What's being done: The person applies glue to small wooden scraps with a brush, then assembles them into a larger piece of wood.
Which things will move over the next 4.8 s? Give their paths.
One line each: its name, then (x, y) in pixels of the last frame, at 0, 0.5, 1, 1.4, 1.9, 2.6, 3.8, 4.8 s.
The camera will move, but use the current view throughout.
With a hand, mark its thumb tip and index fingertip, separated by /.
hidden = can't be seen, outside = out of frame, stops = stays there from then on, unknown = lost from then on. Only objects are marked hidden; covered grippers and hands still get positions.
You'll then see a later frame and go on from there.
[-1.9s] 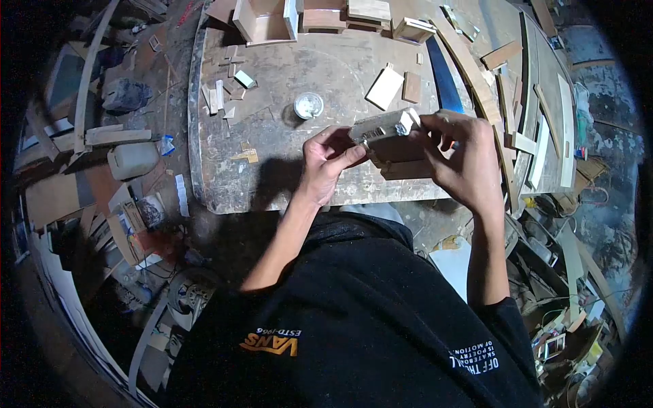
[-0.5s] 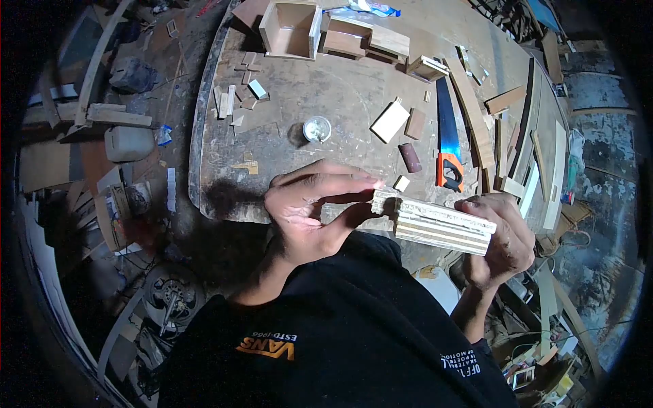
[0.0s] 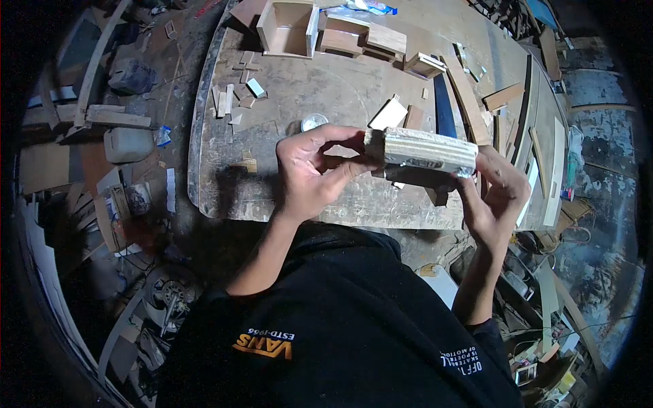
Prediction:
small plywood panel with glued edge strips: (420, 163) (408, 149) (400, 149) (400, 160) (395, 163) (385, 162) (358, 165) (358, 165)
short pale wooden strip: hidden hidden hidden hidden hidden hidden (406, 175) (384, 166)
left hand: (368, 162)/(363, 138) (368, 151)/(361, 130) (350, 149)/(348, 131) (358, 152)/(356, 148) (354, 157)/(353, 153) (352, 163)/(354, 164) (339, 165)/(334, 161) (376, 165)/(374, 160)
right hand: (461, 170)/(463, 152) (446, 146)/(444, 139) (430, 143)/(428, 143) (425, 152)/(421, 153) (419, 155)/(416, 157) (397, 150)/(399, 159) (414, 164)/(412, 155) (386, 168)/(384, 157)

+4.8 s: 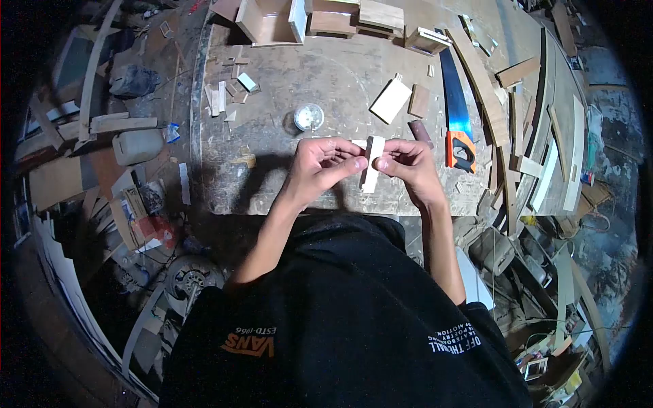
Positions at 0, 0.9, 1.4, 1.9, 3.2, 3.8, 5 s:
short pale wooden strip: (372, 164) (382, 167) (354, 169) (353, 169) (360, 170) stops
left hand: (361, 164)/(361, 157) (316, 166)/(316, 167) (311, 183)/(309, 184) (320, 185)/(316, 184) (348, 167)/(338, 161) (341, 164)/(339, 161) (355, 170)/(343, 165)
right hand: (375, 166)/(374, 153) (385, 174)/(387, 164) (363, 174)/(361, 167) (363, 174)/(361, 167) (375, 170)/(380, 169) stops

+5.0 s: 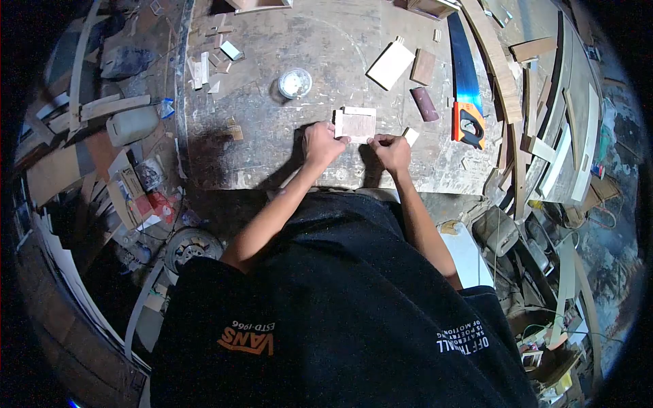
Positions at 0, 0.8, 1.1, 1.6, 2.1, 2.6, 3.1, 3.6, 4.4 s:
small plywood panel with glued edge strips: (355, 124) (355, 124) (355, 124) (355, 124) (355, 124) (354, 125) (353, 125) (356, 126) (377, 123)
short pale wooden strip: (357, 140) (358, 140) (358, 140) (359, 140) (354, 139) (354, 140) (353, 140) (354, 142) (379, 144)
left hand: (348, 140)/(335, 134) (349, 138)/(336, 135) (349, 139)/(339, 134) (349, 139)/(335, 135) (330, 129)/(326, 126) (332, 125)/(330, 124) (332, 124)/(332, 123) (335, 125)/(333, 125) (351, 129)/(352, 133)
right hand: (371, 141)/(376, 141) (371, 141)/(377, 141) (371, 142)/(377, 142) (372, 143)/(378, 141) (377, 130)/(382, 131) (379, 128)/(376, 127) (376, 124)/(376, 125) (371, 125)/(375, 136) (397, 121)/(403, 121)

